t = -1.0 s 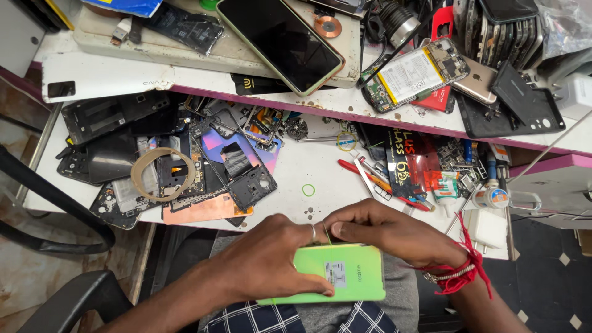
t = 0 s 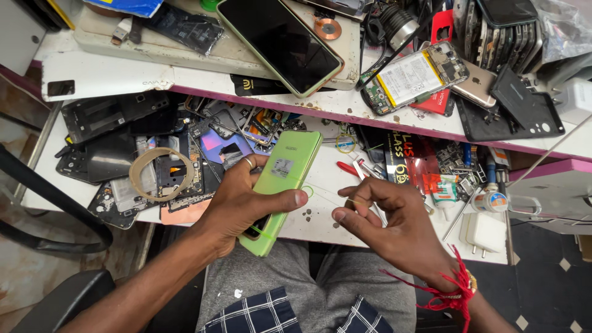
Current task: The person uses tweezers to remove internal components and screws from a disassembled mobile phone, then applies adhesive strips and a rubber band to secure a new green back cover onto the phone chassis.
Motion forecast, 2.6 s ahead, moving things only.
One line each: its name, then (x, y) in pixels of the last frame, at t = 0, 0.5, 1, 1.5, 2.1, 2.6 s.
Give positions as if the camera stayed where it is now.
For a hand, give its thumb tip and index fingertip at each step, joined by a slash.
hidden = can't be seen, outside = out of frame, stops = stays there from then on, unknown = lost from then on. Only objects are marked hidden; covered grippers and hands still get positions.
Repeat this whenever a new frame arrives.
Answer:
green Realme phone: (280, 190) (283, 191) (260, 180) (274, 193) (310, 193) (321, 221)
thin green rubber band: (328, 198) (329, 183) (314, 181) (308, 190) (314, 202) (317, 222)
left hand: (301, 199)/(280, 168) (307, 196)/(272, 162) (298, 183)/(249, 162) (313, 209)/(263, 176) (324, 228)/(286, 140) (314, 253)/(324, 174)
right hand: (338, 215)/(367, 225) (385, 180)/(390, 201) (364, 202)/(368, 192) (386, 182)/(354, 170) (363, 196)/(344, 170) (343, 209)/(336, 197)

